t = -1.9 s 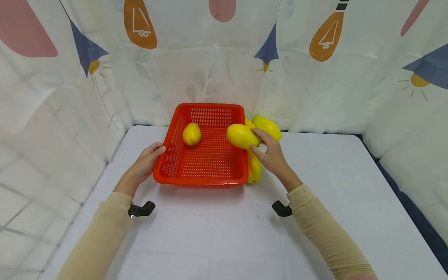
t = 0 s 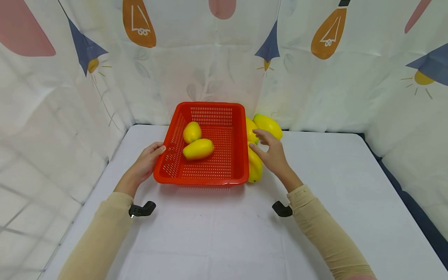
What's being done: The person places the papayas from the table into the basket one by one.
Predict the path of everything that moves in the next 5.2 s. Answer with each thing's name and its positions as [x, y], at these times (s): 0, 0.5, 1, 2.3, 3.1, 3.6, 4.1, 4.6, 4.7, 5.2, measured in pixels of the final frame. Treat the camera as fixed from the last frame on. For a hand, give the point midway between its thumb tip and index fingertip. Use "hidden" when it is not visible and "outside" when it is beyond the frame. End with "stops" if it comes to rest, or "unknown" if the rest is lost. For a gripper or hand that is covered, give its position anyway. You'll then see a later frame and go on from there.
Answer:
right hand: [245, 138] [248, 141] [249, 143] [247, 149] stops

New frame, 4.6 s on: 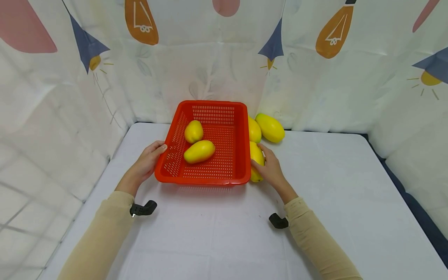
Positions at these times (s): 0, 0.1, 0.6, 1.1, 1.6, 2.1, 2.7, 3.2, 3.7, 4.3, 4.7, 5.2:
large yellow papaya: [256, 162] [256, 162] [256, 162] [257, 162] [257, 162] [258, 160] [261, 155] [264, 151] [264, 149] [264, 145] [263, 143] [260, 142]
right hand: [247, 152] [247, 152] [248, 152] [249, 152] [250, 152] [251, 149] [256, 145] [260, 141] [261, 139] [262, 135] [262, 133] [259, 132]

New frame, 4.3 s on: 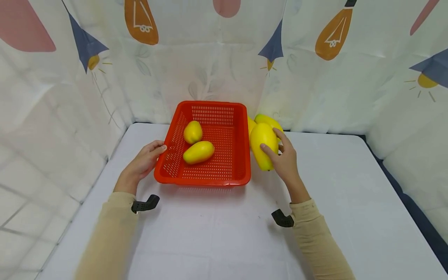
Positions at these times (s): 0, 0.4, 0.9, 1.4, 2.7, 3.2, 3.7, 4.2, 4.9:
large yellow papaya: [264, 146] [262, 143] [260, 142] [258, 142] [248, 145] [241, 147] [239, 148] [223, 162] [223, 162]
right hand: [262, 136] [262, 134] [259, 133] [258, 132] [246, 135] [239, 138] [235, 140] [233, 142] [250, 136]

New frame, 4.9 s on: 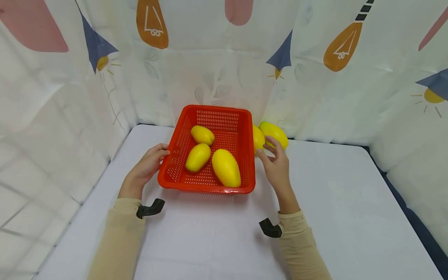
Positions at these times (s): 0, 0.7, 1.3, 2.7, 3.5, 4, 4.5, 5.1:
right hand: [256, 143] [262, 139] [261, 140] [265, 139] [271, 136] [275, 136] unknown

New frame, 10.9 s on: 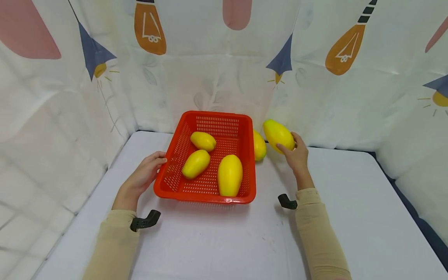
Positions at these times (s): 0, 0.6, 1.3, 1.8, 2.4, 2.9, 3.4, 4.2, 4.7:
large yellow papaya with green tip: [279, 136] [277, 135] [273, 135] [271, 134] [266, 134] [264, 133] [260, 135] [254, 132] [242, 133]
right hand: [279, 137] [278, 136] [275, 136] [273, 136] [269, 136] [267, 136] [262, 137] [258, 137] [252, 140]

